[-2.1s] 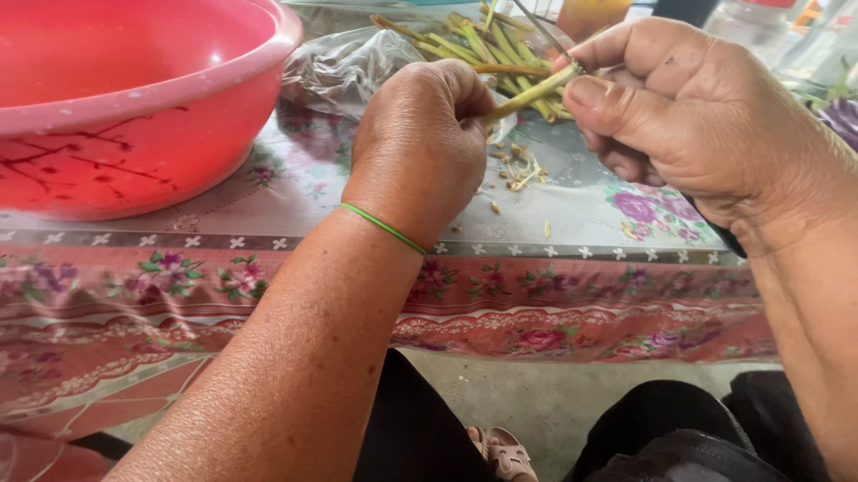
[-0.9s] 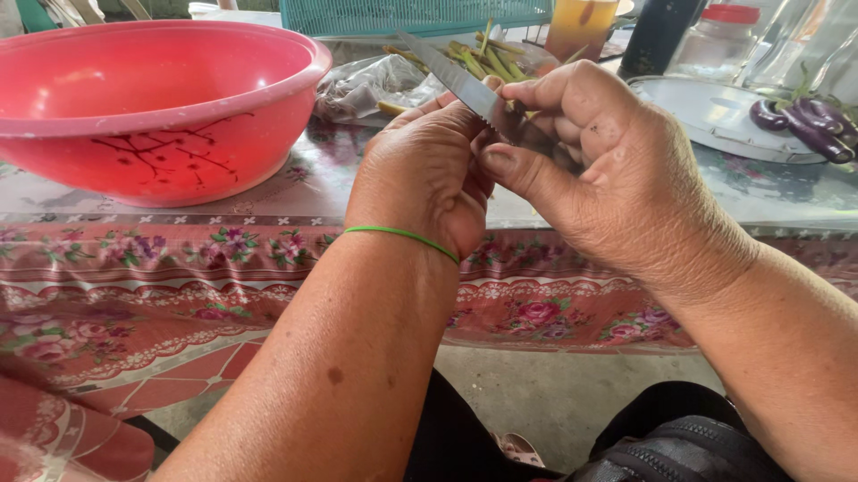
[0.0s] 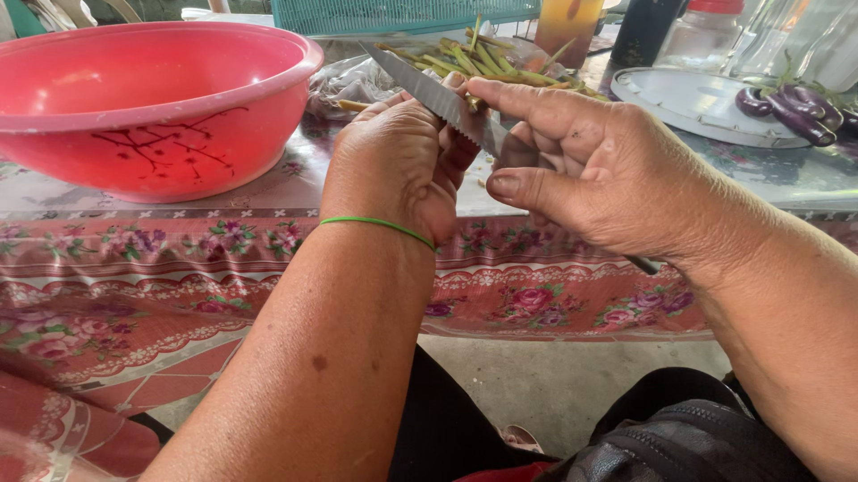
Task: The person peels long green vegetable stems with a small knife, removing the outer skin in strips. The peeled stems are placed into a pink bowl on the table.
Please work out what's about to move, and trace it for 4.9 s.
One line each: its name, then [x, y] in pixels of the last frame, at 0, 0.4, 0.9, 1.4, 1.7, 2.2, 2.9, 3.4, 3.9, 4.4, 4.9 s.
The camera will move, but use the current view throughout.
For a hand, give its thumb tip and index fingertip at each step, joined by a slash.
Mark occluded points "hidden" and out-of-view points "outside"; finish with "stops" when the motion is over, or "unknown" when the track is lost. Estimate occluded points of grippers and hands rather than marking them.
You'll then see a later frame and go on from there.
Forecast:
serrated knife with black handle: [493, 138] [494, 133] [494, 135] [496, 126] [497, 127] [507, 139] [533, 132] [593, 132] [592, 152] [572, 184] [497, 147]
green vegetable stem: [357, 106] [372, 99] [375, 104] [376, 105] [382, 107] [475, 143] [473, 149] [476, 151] [464, 135] [457, 125] [461, 136]
left hand: [438, 93]/[439, 74] [448, 94]/[444, 69] [452, 99]/[444, 76] [451, 99]/[430, 85] [467, 101]/[453, 79] [459, 120]/[458, 108] [479, 165]/[472, 132] [470, 186]/[470, 154] [462, 164]/[467, 139] [465, 166]/[466, 138] [466, 186]/[461, 157]
right hand: [497, 192]/[470, 94] [499, 181]/[474, 91] [496, 180]/[473, 98] [490, 166]/[472, 97] [491, 166]/[479, 107] [527, 150]/[493, 132] [546, 134]/[521, 127] [576, 102]/[569, 106] [578, 106]/[561, 113] [527, 151]/[500, 126] [518, 178]/[500, 149]

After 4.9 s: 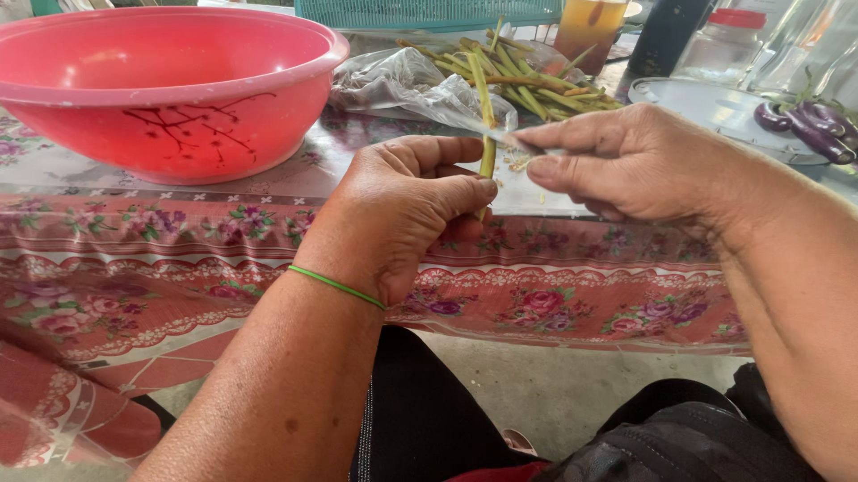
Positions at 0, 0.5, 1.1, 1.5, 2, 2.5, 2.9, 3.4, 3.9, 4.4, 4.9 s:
serrated knife with black handle: [520, 145] [606, 205] [600, 97] [570, 132] [615, 134] [630, 131] [651, 121] [641, 125] [600, 112] [681, 90] [636, 98]
green vegetable stem: [488, 131] [501, 128] [495, 126] [483, 126] [524, 120] [530, 125] [496, 114] [534, 146] [491, 128] [418, 122] [501, 132]
left hand: [490, 181]/[485, 152] [497, 185]/[500, 159] [484, 171]/[489, 152] [458, 151]/[474, 133] [501, 139]/[532, 122] [505, 148]/[527, 137] [467, 152]/[493, 144] [502, 188]/[532, 177] [467, 162]/[491, 152] [404, 138]/[423, 141] [483, 156]/[511, 158]
right hand: [540, 177]/[522, 148] [530, 154]/[517, 102] [584, 105]/[584, 66] [564, 108]/[553, 136] [565, 101]/[575, 115] [578, 101]/[589, 110] [604, 104]/[602, 99] [590, 91]/[596, 100] [548, 124]/[548, 134] [621, 104]/[631, 104] [578, 112]/[582, 121]

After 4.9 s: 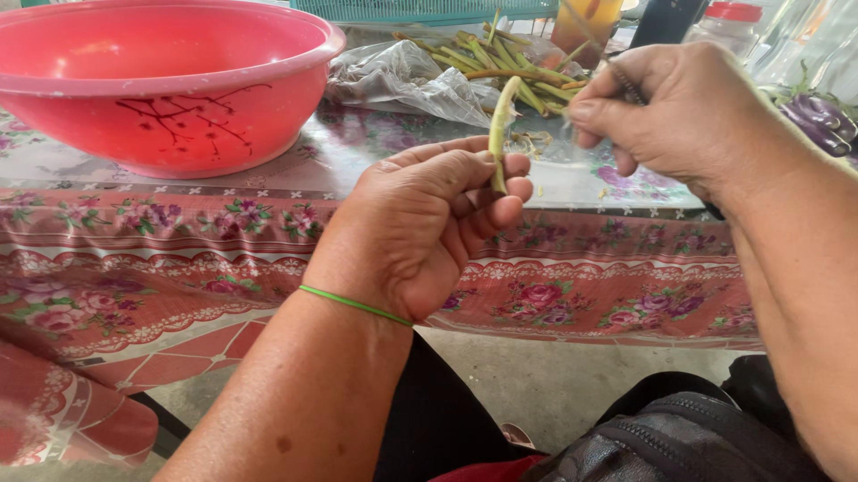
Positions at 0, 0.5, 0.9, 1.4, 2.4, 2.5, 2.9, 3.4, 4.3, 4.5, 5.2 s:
serrated knife with black handle: [633, 96] [608, 102] [662, 90] [632, 106] [671, 72] [662, 72] [665, 60] [621, 96] [660, 79] [625, 89] [655, 68]
green vegetable stem: [497, 130] [520, 144] [517, 145] [481, 125] [489, 103] [509, 110] [547, 126] [463, 104] [494, 111] [514, 120] [529, 131]
left hand: [480, 154]/[508, 156] [501, 168]/[524, 167] [470, 167]/[494, 162] [446, 149]/[473, 150] [459, 155]/[486, 142] [476, 166]/[504, 150] [510, 184]/[546, 173] [445, 156]/[463, 146] [465, 170]/[490, 159] [490, 172]/[513, 162] [488, 170]/[512, 163]
right hand: [574, 110]/[579, 119] [565, 116]/[570, 130] [641, 97]/[651, 96] [617, 141]/[631, 140] [612, 83]/[610, 70] [605, 74]/[603, 73] [609, 64]/[606, 69] [571, 104]/[573, 101] [611, 88]/[618, 88] [570, 108]/[572, 106] [603, 76]/[607, 77]

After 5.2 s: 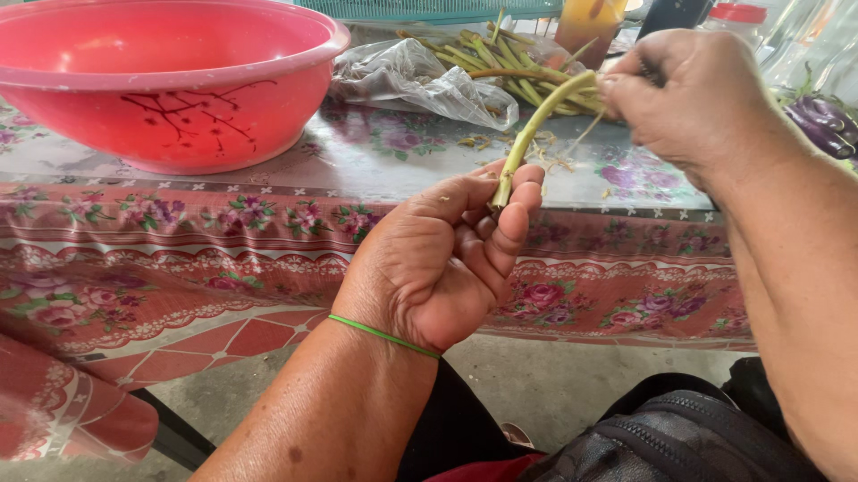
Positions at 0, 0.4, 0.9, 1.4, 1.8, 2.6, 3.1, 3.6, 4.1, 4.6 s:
serrated knife with black handle: [652, 74] [700, 60] [647, 79] [619, 87] [568, 115] [643, 102] [649, 103] [663, 82] [621, 141] [554, 162]
green vegetable stem: [527, 134] [503, 125] [517, 134] [528, 144] [493, 137] [458, 122] [459, 124] [459, 120] [481, 105] [490, 142]
left hand: [486, 172]/[510, 166] [474, 179]/[501, 169] [488, 188]/[514, 177] [501, 197]/[529, 191] [478, 172]/[494, 176] [447, 153]/[470, 146] [452, 142]/[467, 138] [455, 143]/[463, 133] [475, 149]/[475, 133] [462, 168]/[482, 149]
right hand: [601, 80]/[604, 82] [657, 80]/[666, 85] [589, 95]/[590, 81] [579, 92]/[581, 92] [540, 128]/[544, 120] [601, 127]/[601, 105] [621, 131]/[603, 98] [605, 91]/[615, 92] [620, 57]/[565, 95] [554, 92]/[510, 158]

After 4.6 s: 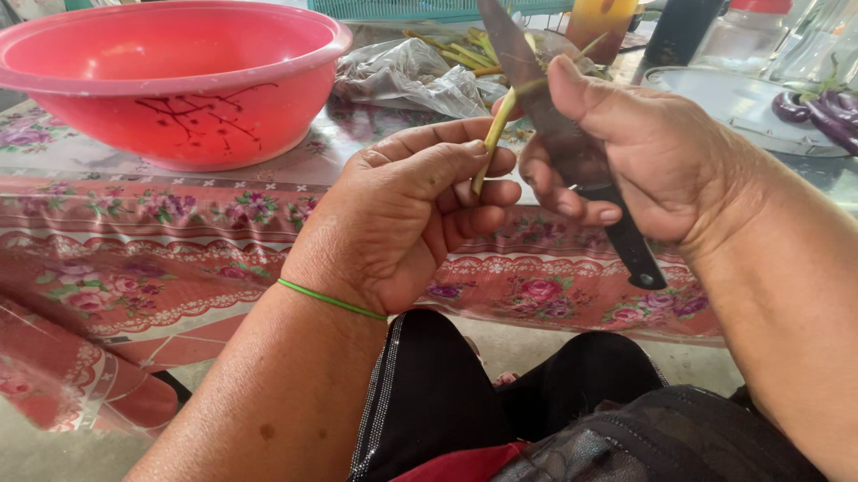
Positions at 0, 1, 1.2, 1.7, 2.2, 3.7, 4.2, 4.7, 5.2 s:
serrated knife with black handle: [567, 141] [521, 165] [523, 162] [525, 167] [526, 171] [536, 126] [534, 121] [531, 130] [515, 127]
green vegetable stem: [500, 120] [462, 142] [461, 144] [462, 145] [457, 158] [453, 162] [463, 148] [443, 157] [426, 172]
left hand: [470, 148]/[493, 129] [439, 147]/[463, 155] [444, 149]/[465, 160] [446, 142]/[467, 142] [441, 147]/[463, 153] [439, 168]/[459, 172] [468, 164]/[467, 147] [439, 138]/[450, 130] [413, 140]/[431, 143]
right hand: [566, 67]/[522, 138] [513, 110]/[494, 165] [510, 98]/[486, 144] [511, 106]/[504, 152] [512, 106]/[467, 103] [486, 146]/[459, 132] [483, 132]/[475, 146] [476, 144]/[492, 174] [481, 153]/[471, 129]

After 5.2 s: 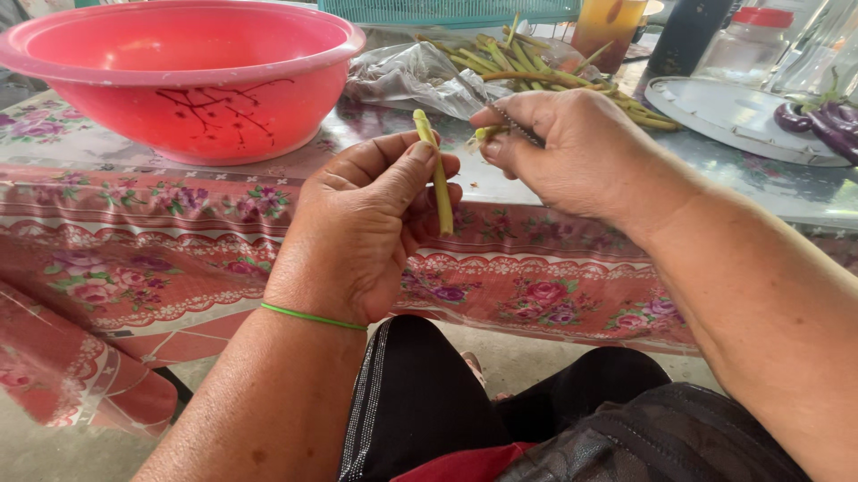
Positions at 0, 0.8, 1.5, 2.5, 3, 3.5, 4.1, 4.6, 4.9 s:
serrated knife with black handle: [523, 131] [541, 133] [437, 181] [443, 168] [440, 164] [484, 174] [483, 182] [490, 177] [493, 179]
green vegetable stem: [437, 171] [418, 135] [385, 134] [389, 138] [390, 135] [412, 132] [421, 141] [427, 139] [433, 142]
short green stem offcut: [488, 133] [456, 138] [456, 138] [456, 138] [456, 138] [456, 138] [456, 138] hidden hidden
left hand: [426, 140]/[443, 143] [397, 118]/[391, 108] [338, 101]/[355, 104] [347, 111]/[357, 102] [347, 105]/[358, 95] [373, 106]/[378, 94] [381, 110]/[385, 96] [385, 111]/[386, 95] [393, 109]/[396, 90]
right hand: [489, 156]/[480, 132] [483, 136]/[480, 143] [458, 200]/[426, 173] [459, 179]/[423, 177] [458, 173]/[422, 172] [453, 198]/[435, 193] [455, 198]/[437, 196] [457, 195]/[432, 184] [460, 198]/[436, 194]

